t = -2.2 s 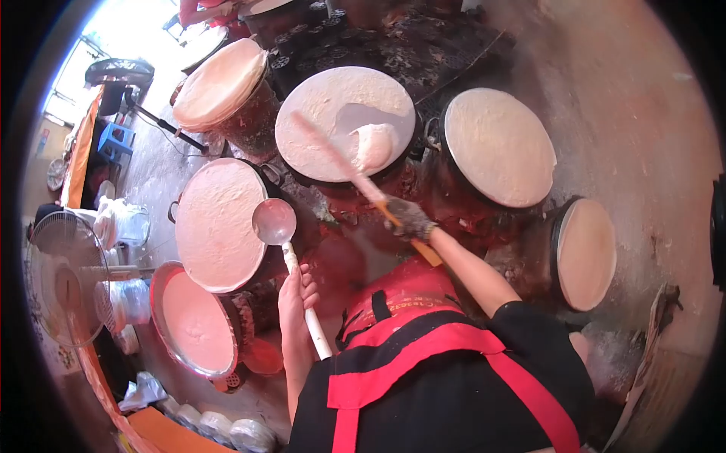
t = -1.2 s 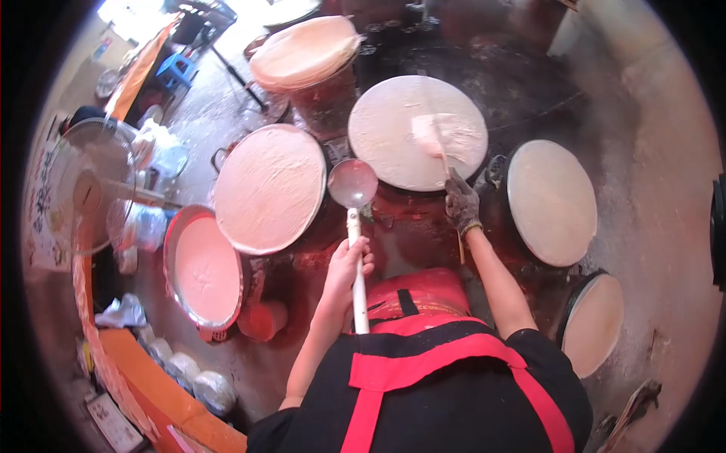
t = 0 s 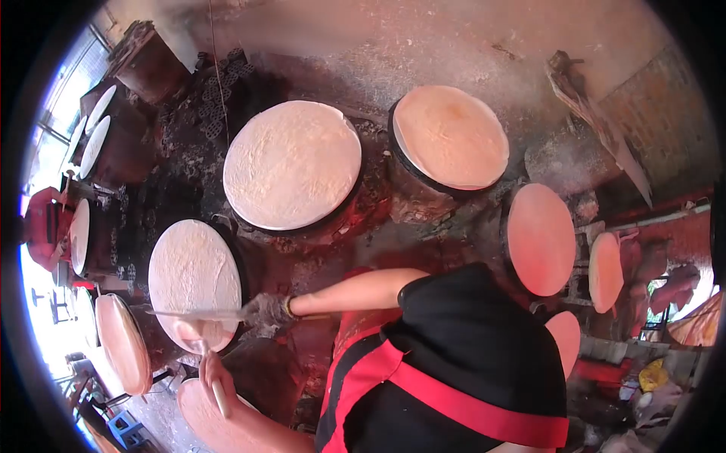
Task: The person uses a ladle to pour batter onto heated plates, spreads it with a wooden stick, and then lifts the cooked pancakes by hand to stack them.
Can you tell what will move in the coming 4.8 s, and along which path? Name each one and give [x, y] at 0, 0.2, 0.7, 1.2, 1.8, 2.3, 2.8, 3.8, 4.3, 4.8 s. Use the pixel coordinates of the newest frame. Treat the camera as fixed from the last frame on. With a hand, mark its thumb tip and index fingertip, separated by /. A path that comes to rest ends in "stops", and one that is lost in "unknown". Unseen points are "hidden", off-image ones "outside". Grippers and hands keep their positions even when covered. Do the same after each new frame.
metal ladle with white handle: [206, 357] [205, 369] [278, 431] outside outside outside outside outside hidden outside
long flat wooden stick: [233, 315] [228, 276] [246, 333] outside [160, 383] [104, 303] [128, 346] outside outside outside
large thin round pancake: [233, 421] [233, 421] [233, 421] [233, 421] [142, 409] [122, 345] stops
left hand: [204, 358]/[203, 365] [214, 380]/[213, 388] [290, 435]/[288, 429] outside outside outside outside outside outside outside
right hand: [246, 320]/[240, 319] [237, 289]/[233, 280] [289, 317]/[270, 312] [277, 452]/[266, 450] [115, 432]/[116, 432] [111, 316]/[113, 306] [152, 353]/[149, 352] outside outside outside

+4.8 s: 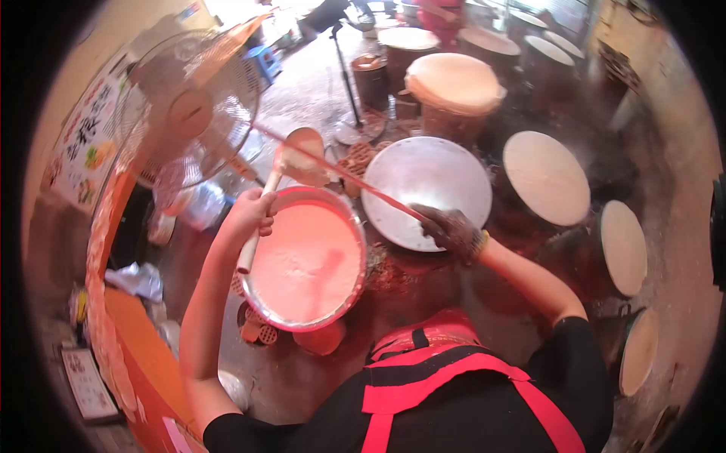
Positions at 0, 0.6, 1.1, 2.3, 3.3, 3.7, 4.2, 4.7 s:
metal ladle with white handle: [276, 181] [456, 176] [416, 140] [342, 280] [391, 293] [400, 309] [362, 284] [298, 347]
long flat wooden stick: [365, 187] [487, 206] [480, 193] [434, 206] [456, 199] [455, 201] [461, 244] [355, 199]
left hand: [275, 195]/[277, 199] [459, 189]/[451, 183] [424, 157]/[422, 162] [363, 293]/[362, 298] [421, 303]/[417, 303] [430, 316]/[421, 312] [382, 305]/[378, 296] [322, 364]/[308, 351]
right hand: [426, 227]/[415, 207] [499, 228]/[494, 217] [479, 213]/[482, 200] [441, 213]/[441, 205] [480, 205]/[469, 201] [474, 205]/[464, 204] [493, 271]/[486, 260] [351, 209]/[348, 212]

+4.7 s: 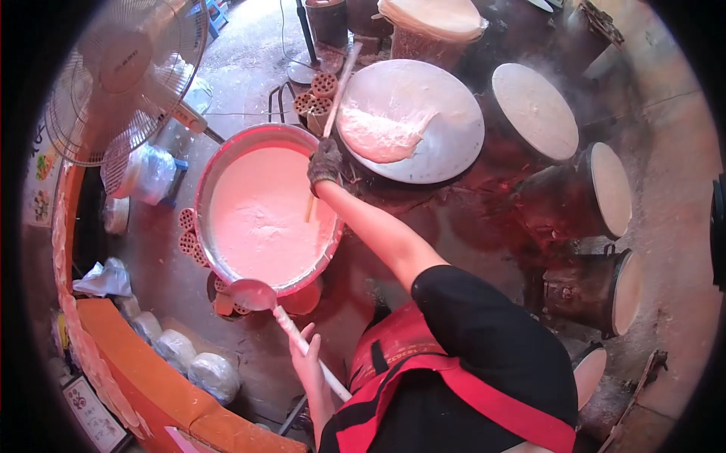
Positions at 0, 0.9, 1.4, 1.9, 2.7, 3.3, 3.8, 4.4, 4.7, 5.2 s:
metal ladle with white handle: [285, 322] [305, 295] [350, 266] [425, 230] [428, 188] [436, 221] [557, 205] [643, 262] [654, 259] [656, 277]
long flat wooden stick: [328, 130] [391, 193] [438, 195] [468, 162] [497, 163] [475, 207] [573, 258] [632, 274] [638, 262] hidden
large thin round pancake: [627, 291] [627, 291] [627, 291] [627, 291] [627, 291] [627, 291] [627, 291] [627, 291] [624, 307] [637, 409]
left hand: [318, 337]/[297, 323] [335, 320]/[319, 302] [382, 289]/[377, 283] [437, 249]/[438, 247] [436, 197]/[438, 203] [431, 227]/[436, 237] [556, 211]/[550, 220] [642, 256]/[644, 268] [653, 256]/[654, 265] [657, 269]/[657, 278]
right hand: [324, 142]/[320, 147] [391, 211]/[392, 199] [455, 212]/[448, 207] [482, 177]/[474, 168] [498, 190]/[494, 181] [489, 240]/[487, 226] [556, 285]/[554, 281] [625, 291]/[624, 294] [633, 277]/[629, 280] [647, 437]/[643, 440]

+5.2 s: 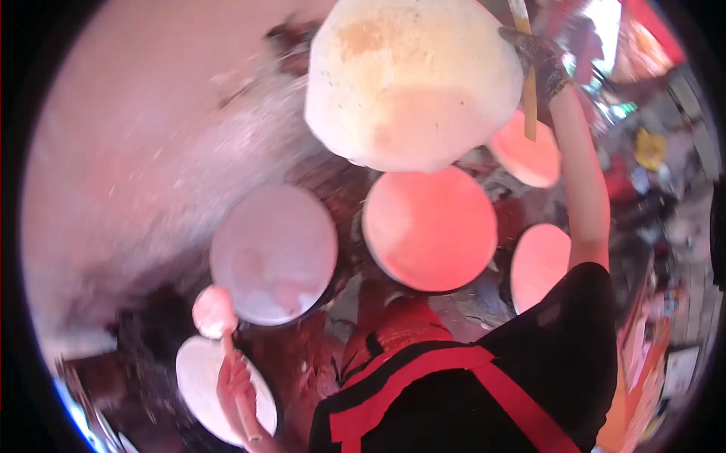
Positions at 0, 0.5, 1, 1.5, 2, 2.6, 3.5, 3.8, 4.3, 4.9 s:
metal ladle with white handle: [228, 349] [258, 307] [259, 306] [261, 264] [238, 227] [205, 354] [230, 384] [241, 386] [267, 395] [287, 400]
long flat wooden stick: [525, 40] [564, 177] [519, 157] [355, 237] [301, 256] [267, 263] [272, 292] [269, 264] [272, 247] [300, 284]
large thin round pancake: [412, 79] [516, 143] [515, 151] stops
left hand: [221, 361]/[231, 355] [255, 284]/[267, 277] [259, 339]/[257, 330] [268, 282]/[256, 274] [243, 238]/[236, 234] [220, 365]/[223, 356] [244, 391]/[257, 387] [243, 400]/[243, 387] [280, 397]/[287, 394] [301, 404]/[307, 402]
right hand: [501, 34]/[500, 39] [554, 172]/[550, 176] [524, 184]/[516, 180] [383, 246]/[366, 235] [301, 280]/[303, 259] [260, 273]/[265, 259] [288, 301]/[280, 289] [284, 271]/[276, 263] [289, 248]/[278, 245] [333, 269]/[324, 274]

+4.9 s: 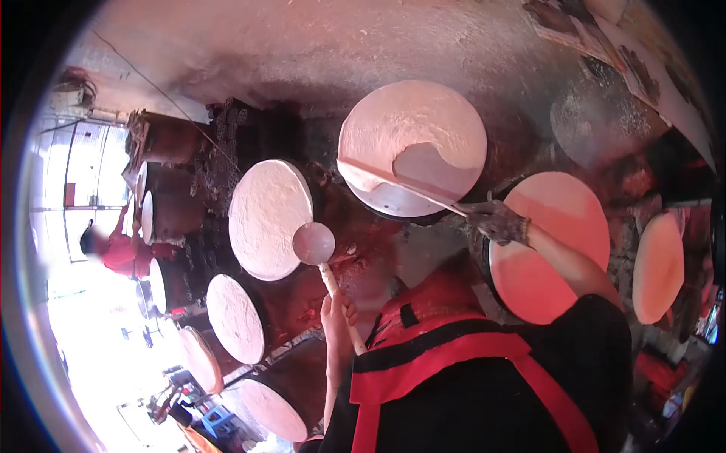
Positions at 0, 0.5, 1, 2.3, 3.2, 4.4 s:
metal ladle with white handle: [328, 277] [293, 269] [257, 309] [280, 304] [342, 285] [365, 209]
long flat wooden stick: [431, 199] [407, 242] [331, 176] [354, 240] [421, 200] [429, 231]
left hand: [335, 291]/[342, 293] [297, 282]/[304, 279] [260, 322]/[267, 320] [284, 319]/[291, 315] [345, 302]/[354, 300] [372, 218]/[370, 218]
right hand: [469, 213]/[458, 209] [424, 271]/[416, 259] [330, 180]/[333, 177] [359, 242]/[357, 248] [435, 216]/[435, 205] [426, 254]/[426, 246]

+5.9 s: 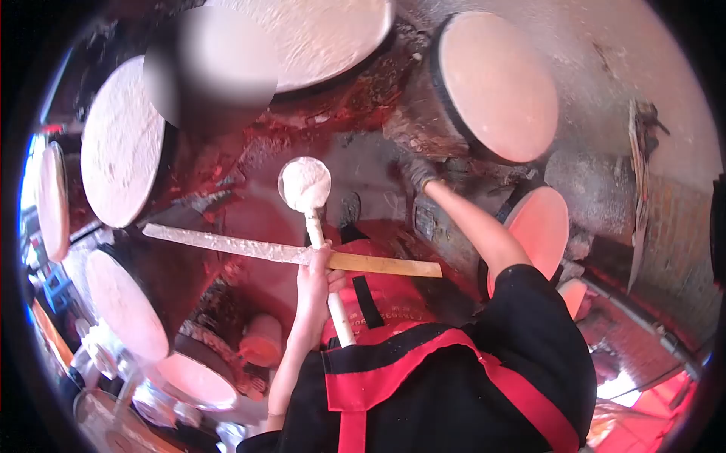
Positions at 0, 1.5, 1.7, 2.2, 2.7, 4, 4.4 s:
metal ladle with white handle: [315, 232] [324, 242] [374, 255] [428, 304] [494, 366] [536, 357] [322, 420]
long flat wooden stick: [295, 255] [298, 260] [352, 252] [484, 349] [515, 374] [541, 362] [370, 361]
large thin round pancake: [472, 367] [472, 367] [472, 367] [472, 367] [467, 379] [553, 308] [553, 308]
left hand: [327, 246]/[329, 246] [334, 263]/[337, 260] [371, 266]/[374, 270] [415, 307]/[420, 309] [487, 369]/[487, 371] [531, 364]/[529, 363] [317, 423]/[323, 425]
right hand: [402, 167]/[400, 159] [362, 262]/[351, 238] [382, 296]/[400, 265] [461, 367]/[467, 365] [500, 385]/[493, 383] [534, 360]/[530, 357] [375, 392]/[370, 382]

